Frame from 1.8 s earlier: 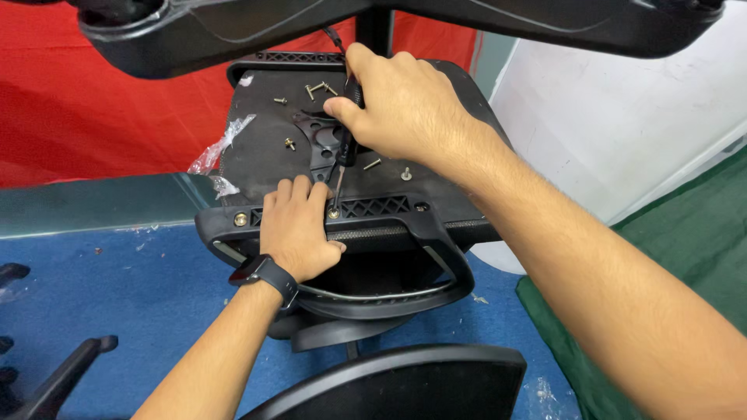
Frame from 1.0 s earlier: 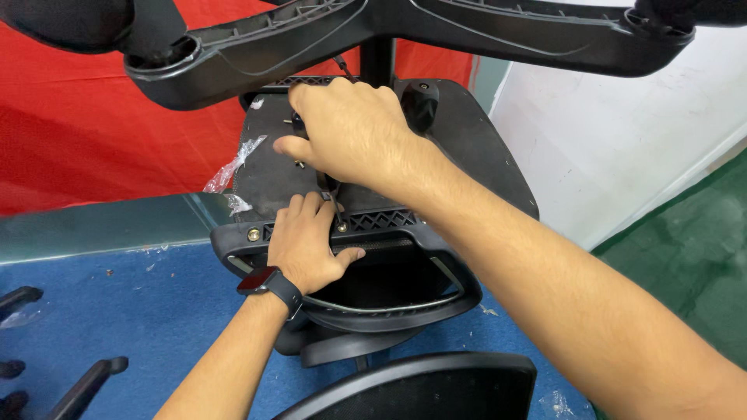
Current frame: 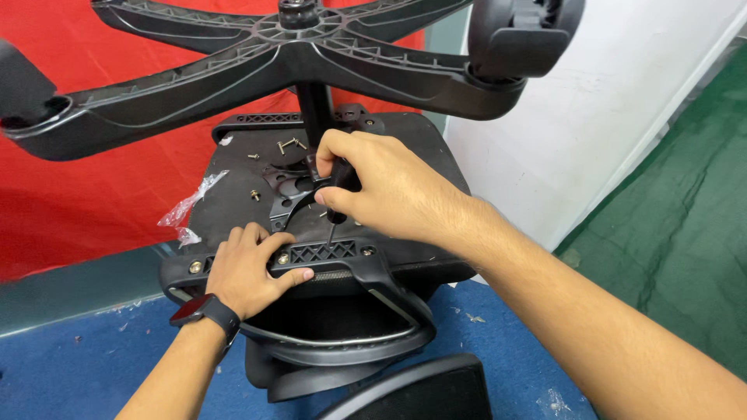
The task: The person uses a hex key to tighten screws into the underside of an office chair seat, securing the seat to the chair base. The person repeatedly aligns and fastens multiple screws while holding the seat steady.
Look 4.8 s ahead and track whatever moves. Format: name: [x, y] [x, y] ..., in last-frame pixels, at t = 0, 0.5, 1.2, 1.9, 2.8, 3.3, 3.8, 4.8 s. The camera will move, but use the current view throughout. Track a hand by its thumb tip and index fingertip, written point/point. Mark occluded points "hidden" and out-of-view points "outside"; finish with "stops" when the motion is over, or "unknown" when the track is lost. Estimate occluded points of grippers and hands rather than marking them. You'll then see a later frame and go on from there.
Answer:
black-handled screwdriver: [338, 204] [402, 197] [417, 214] [382, 224] [386, 222] [382, 219] [382, 217] [370, 218]
left hand: [311, 276]/[291, 242] [354, 285]/[341, 242] [353, 274]/[335, 247] [369, 296]/[333, 244] [370, 297]/[334, 246] [370, 296]/[334, 245] [370, 295]/[332, 244] [371, 290]/[334, 246]
right hand: [321, 199]/[331, 174] [400, 193]/[402, 165] [418, 202]/[422, 173] [364, 208]/[386, 174] [402, 211]/[381, 197] [396, 210]/[375, 197] [388, 211]/[373, 194] [359, 203]/[377, 176]

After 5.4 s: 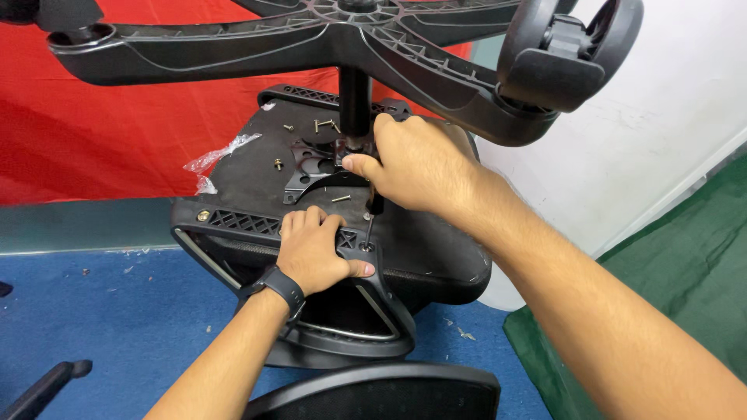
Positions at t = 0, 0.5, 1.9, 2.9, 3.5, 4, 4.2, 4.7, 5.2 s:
black-handled screwdriver: [376, 201] [372, 195] [373, 186] [388, 191] [388, 191] [392, 192] [394, 190] [382, 184] [297, 199]
left hand: [371, 273]/[341, 227] [377, 264]/[336, 231] [365, 290]/[342, 223] [349, 284]/[341, 218] [350, 286]/[343, 219] [352, 284]/[345, 219] [353, 285]/[345, 217] [334, 262]/[326, 217] [313, 258]/[283, 224]
right hand: [354, 167]/[393, 149] [359, 179]/[372, 160] [377, 186]/[362, 159] [381, 176]/[386, 145] [377, 181]/[380, 144] [391, 177]/[391, 164] [380, 170]/[391, 153] [379, 168]/[391, 152] [301, 187]/[307, 165]

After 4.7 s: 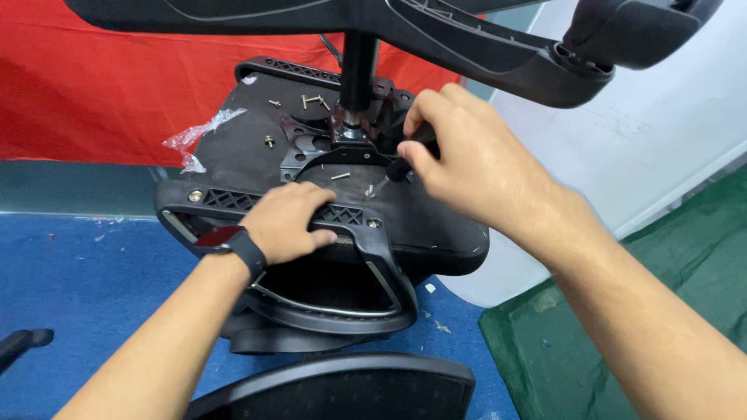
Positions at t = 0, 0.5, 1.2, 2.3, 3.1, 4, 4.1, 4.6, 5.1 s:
black-handled screwdriver: [403, 166] [312, 173] [290, 169] [301, 160] [289, 167] [291, 160] [288, 161] [265, 170] [283, 164]
black office chair with wheeled base: [347, 160] [347, 160] [347, 160] [334, 154] [333, 156] [329, 158] stops
left hand: [335, 243]/[330, 195] [314, 237]/[284, 199] [321, 235]/[284, 203] [309, 237]/[298, 202] [311, 241]/[299, 203] [296, 257]/[297, 206] [298, 257]/[298, 205] stops
right hand: [402, 148]/[416, 132] [318, 160]/[326, 138] [275, 146]/[307, 115] [285, 141]/[309, 124] [266, 126]/[288, 113] [274, 142]/[291, 104] [273, 149]/[289, 115] [264, 170]/[250, 144] [267, 146]/[278, 112]

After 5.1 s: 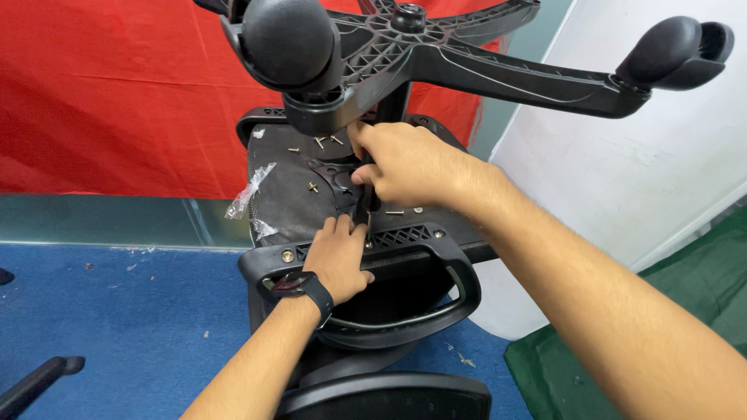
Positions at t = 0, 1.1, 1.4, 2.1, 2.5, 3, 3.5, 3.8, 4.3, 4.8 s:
black-handled screwdriver: [370, 196] [386, 196] [385, 200] [369, 209] [378, 198] [379, 199] [370, 207] [369, 208] [380, 205] [387, 200]
black office chair with wheeled base: [371, 187] [376, 188] [378, 187] [373, 190] [372, 187] [370, 187] [373, 187] [375, 187] [384, 190] [388, 187]
left hand: [368, 279]/[361, 234] [355, 267]/[354, 237] [356, 268]/[356, 236] [358, 271]/[357, 240] [359, 274]/[357, 239] [361, 275]/[359, 240] [366, 277]/[361, 237] [370, 280]/[363, 235] [351, 278]/[331, 240] [338, 287]/[320, 240]
right hand: [358, 181]/[366, 153] [382, 176]/[389, 161] [368, 165]/[391, 159] [343, 157]/[376, 148] [371, 181]/[379, 164] [366, 175]/[386, 165] [365, 191]/[351, 149] [354, 181]/[365, 165] [362, 183]/[381, 160] [384, 186]/[389, 178]

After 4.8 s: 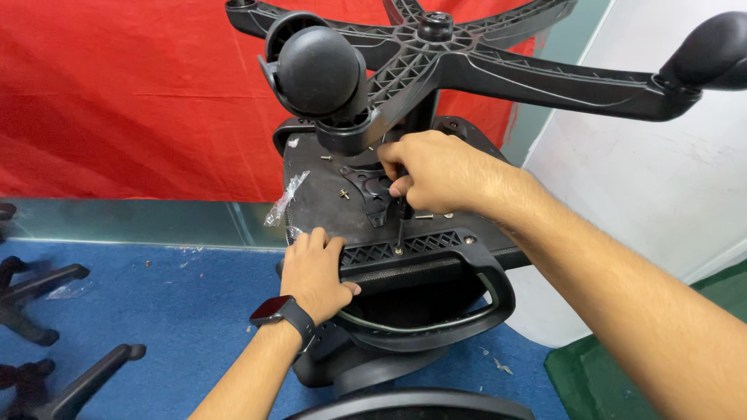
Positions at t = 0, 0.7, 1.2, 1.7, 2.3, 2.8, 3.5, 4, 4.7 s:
black-handled screwdriver: [404, 205] [439, 208] [459, 207] [461, 213] [462, 209] [450, 217] [503, 251] [519, 272] [476, 216]
black office chair with wheeled base: [404, 192] [419, 192] [419, 192] [422, 191] [420, 192] [411, 197] [417, 199] [426, 198] [401, 193]
left hand: [358, 289]/[342, 243] [393, 300]/[371, 259] [398, 299]/[376, 256] [397, 302]/[378, 253] [387, 298]/[371, 254] [377, 307]/[350, 266] [412, 308]/[377, 271] [461, 313]/[437, 278] [382, 242]/[367, 234]
right hand: [401, 191]/[406, 184] [417, 190]/[414, 158] [456, 194]/[462, 166] [470, 214]/[452, 182] [457, 192]/[480, 178] [447, 207]/[448, 168] [531, 255]/[521, 258] [500, 294]/[503, 291] [452, 254]/[490, 224]

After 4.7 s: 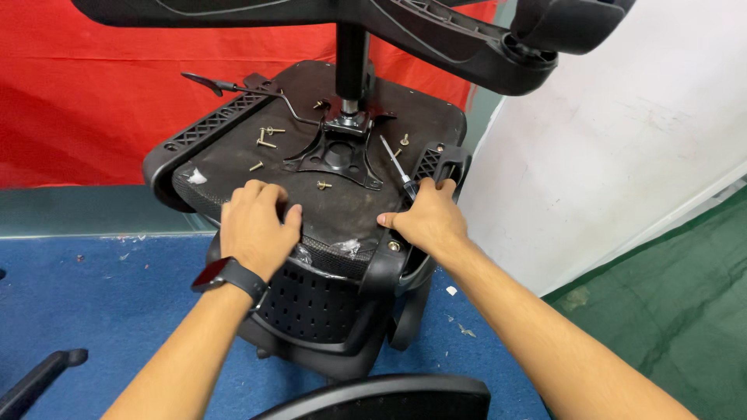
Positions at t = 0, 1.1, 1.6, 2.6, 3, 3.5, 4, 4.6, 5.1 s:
black-handled screwdriver: [407, 182] [415, 162] [419, 157] [416, 160] [417, 160] [419, 158] [419, 157] [417, 158] [400, 158]
black office chair with wheeled base: [333, 159] [315, 154] [319, 152] [309, 151] stops
left hand: [300, 208]/[286, 200] [266, 163]/[260, 146] [251, 151]/[246, 148] [278, 156]/[270, 156] [269, 151]/[258, 153] [261, 166]/[252, 149] [255, 153]/[252, 152] [255, 147]/[248, 148] [253, 148]/[248, 148]
right hand: [381, 221]/[424, 190] [395, 189]/[428, 168] [395, 186]/[429, 165] [392, 186]/[426, 168] [392, 186]/[426, 166] [396, 183]/[429, 165] [394, 184]/[428, 165] [394, 183]/[427, 164] [394, 182]/[417, 164]

